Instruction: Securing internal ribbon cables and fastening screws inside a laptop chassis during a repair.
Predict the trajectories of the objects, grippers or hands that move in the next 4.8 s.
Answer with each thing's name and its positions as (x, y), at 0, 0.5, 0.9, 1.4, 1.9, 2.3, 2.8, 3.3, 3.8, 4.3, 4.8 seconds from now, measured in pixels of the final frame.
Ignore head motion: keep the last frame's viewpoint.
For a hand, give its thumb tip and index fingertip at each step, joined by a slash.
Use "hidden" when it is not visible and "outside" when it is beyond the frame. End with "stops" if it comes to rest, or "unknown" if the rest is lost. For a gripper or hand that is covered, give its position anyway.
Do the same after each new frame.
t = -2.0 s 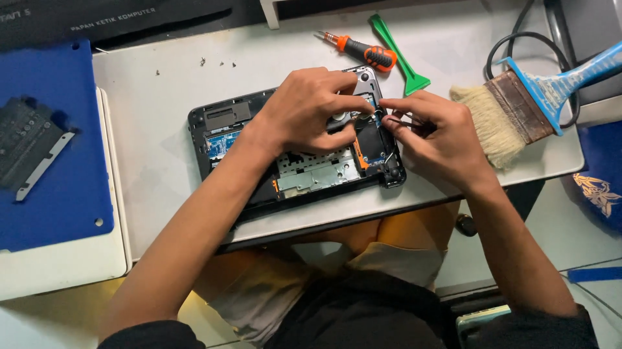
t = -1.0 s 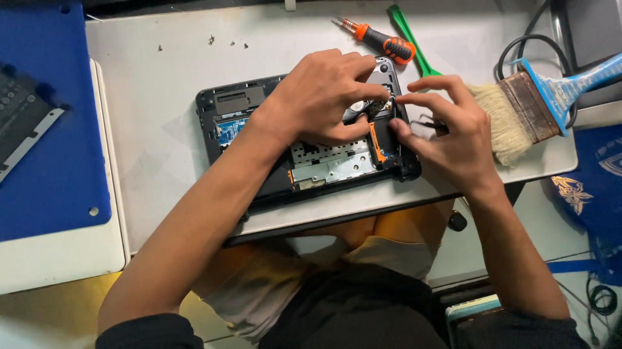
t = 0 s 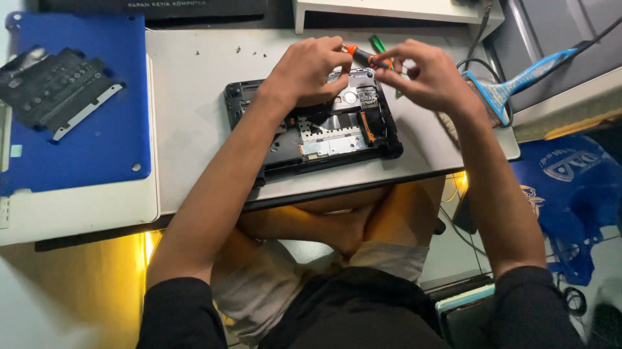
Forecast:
orange and black screwdriver: (363, 57) (363, 57) (363, 57) (363, 57) (363, 57) (363, 57) (363, 57) (327, 35) (338, 55) (345, 50) (348, 43)
curved metal tweezers: (400, 70) (377, 42) (397, 19) (382, 37) (373, 50) (394, 34) (386, 44) (329, 18) (330, 40) hidden hidden
left hand: (347, 76)/(340, 73) (345, 81)/(344, 77) (304, 20)/(305, 26) (223, 15)/(228, 24) (194, 30)/(192, 44) (199, 13)/(198, 35) (227, 12)/(227, 20) (185, 40)/(184, 39) (199, 48)/(196, 49) (197, 42)/(206, 37) (201, 54)/(202, 51)
right hand: (376, 75)/(374, 62) (360, 45)/(361, 49) (388, 23)/(380, 35) (374, 42)/(377, 56) (363, 59)/(370, 66) (379, 37)/(386, 44) (371, 55)/(379, 53) (330, 40)/(333, 27) (339, 58)/(348, 50) (355, 49)/(365, 50) (337, 49)/(347, 32)

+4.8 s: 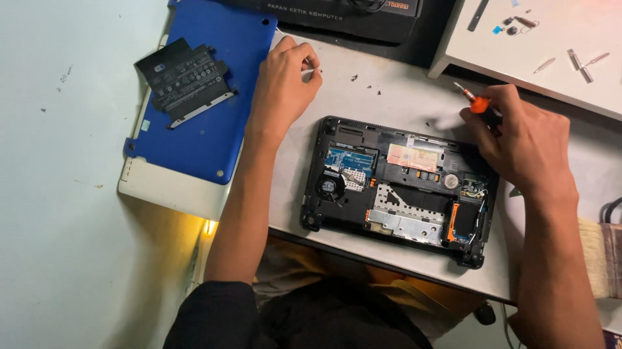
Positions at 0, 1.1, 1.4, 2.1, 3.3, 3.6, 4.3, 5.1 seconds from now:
orange and black screwdriver: (486, 111) (508, 108) (508, 104) (488, 120) (345, 82) (353, 94) (358, 95) (320, 61)
blue-handled paintbrush: (605, 260) (605, 260) (605, 260) hidden outside outside outside (374, 138)
left hand: (316, 72)/(318, 70) (367, 77)/(357, 87) (366, 93)/(361, 92) (369, 88)/(375, 84) (376, 76)/(345, 100) (369, 98)/(351, 102) (372, 95)/(354, 102) (334, 61)/(337, 84)
right hand: (468, 113)/(492, 98) (502, 126)/(489, 121) (504, 123)/(507, 113) (486, 120)/(482, 111) outside (618, 248)/outside (603, 263)/outside (380, 146)/(394, 137)

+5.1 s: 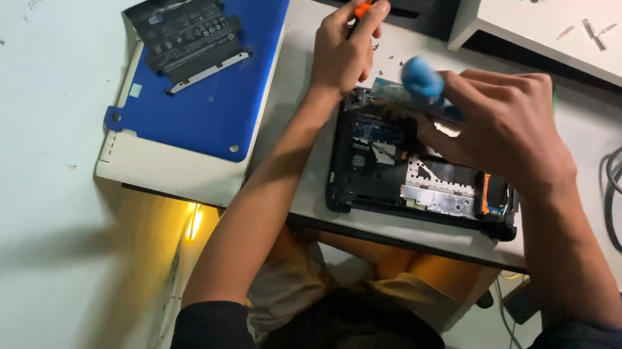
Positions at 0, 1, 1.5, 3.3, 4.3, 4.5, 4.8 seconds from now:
blue-handled paintbrush: (418, 99) (394, 149) (381, 123) (452, 125) (415, 97) (426, 100) (437, 113)
left hand: (383, 8)/(375, 41) (364, 15)/(376, 38) (362, 32)/(358, 58) (365, 30)/(363, 62) (350, 7)/(356, 36) (359, 6)/(366, 34) (358, 8)/(366, 36)
right hand: (421, 110)/(440, 97) (378, 155)/(390, 137) (385, 132)/(387, 113) (405, 136)/(457, 72) (379, 97)/(410, 33) (387, 112)/(408, 47) (405, 123)/(419, 53)

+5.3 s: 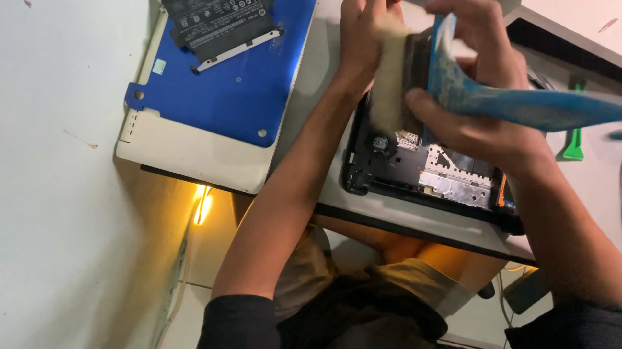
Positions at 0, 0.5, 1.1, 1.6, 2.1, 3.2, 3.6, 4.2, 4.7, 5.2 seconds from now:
orange and black screwdriver: hidden hidden (395, 34) (400, 29) (405, 17) (435, 37) (428, 48) (504, 10) (560, 64) (536, 67)
blue-handled paintbrush: (447, 82) (426, 154) (604, 192) (528, 127) (609, 94) outside outside outside stops
tiny screw: hidden (481, 83) (481, 83) (481, 83) (481, 83) (481, 83) (481, 83) (481, 83) (481, 83) (474, 72)
left hand: outside/(389, 33) outside/(391, 34) outside/(406, 10) outside/(410, 16) outside/(413, 17) (465, 39)/(439, 57) (452, 63)/(420, 78) outside outside outside
right hand: (418, 98)/(432, 21) (419, 158)/(404, 98) (562, 190)/(564, 125) (481, 135)/(475, 77) (571, 105)/(576, 63) outside outside (484, 49)/(492, 20) (575, 57)/(558, 55) (549, 65)/(535, 70)

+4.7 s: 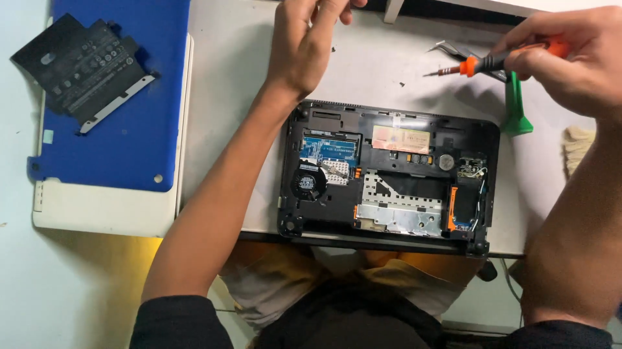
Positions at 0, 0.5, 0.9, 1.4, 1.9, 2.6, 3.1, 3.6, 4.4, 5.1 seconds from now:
orange and black screwdriver: (501, 62) (474, 68) (489, 62) (484, 60) (485, 50) (472, 44) (470, 39) (388, 57) (339, 57) (316, 63)
tiny screw: (401, 83) (405, 81) (408, 73) (403, 74) (401, 59) (394, 53) (394, 64) (322, 101) (293, 104) (286, 108)
left hand: outside/(358, 9) outside/(323, 13) (387, 69)/(401, 46) (401, 79)/(403, 76) (397, 66)/(396, 67) (392, 59)/(390, 62) (389, 68)/(392, 68) outside/(328, 0) outside outside
right hand: (514, 54)/(498, 51) (486, 66)/(475, 70) (510, 55)/(489, 53) (501, 53)/(485, 54) (505, 54)/(484, 44) (485, 53)/(466, 33) (469, 46)/(480, 15) (387, 42)/(401, 20) (332, 54)/(331, 28) (305, 76)/(301, 39)

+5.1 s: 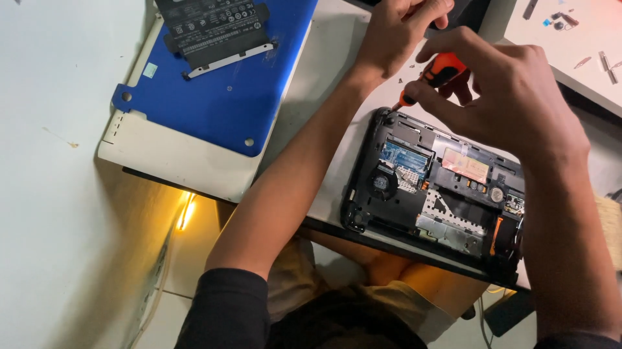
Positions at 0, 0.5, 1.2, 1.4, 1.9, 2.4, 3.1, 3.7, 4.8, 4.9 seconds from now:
left hand: outside/(439, 27) outside/(442, 42) (425, 16)/(435, 71) (413, 13)/(426, 77) (422, 19)/(438, 89) (433, 23)/(441, 103) (424, 15)/(436, 99) (408, 8)/(447, 86) outside/(413, 59) outside/(414, 58)
right hand: (417, 88)/(430, 57) (422, 46)/(449, 60) (421, 64)/(446, 47) (392, 65)/(448, 59) (401, 69)/(448, 52) (419, 78)/(448, 31) (421, 73)/(448, 38) (429, 72)/(446, 55) (393, 80)/(456, 74) (408, 67)/(452, 71)

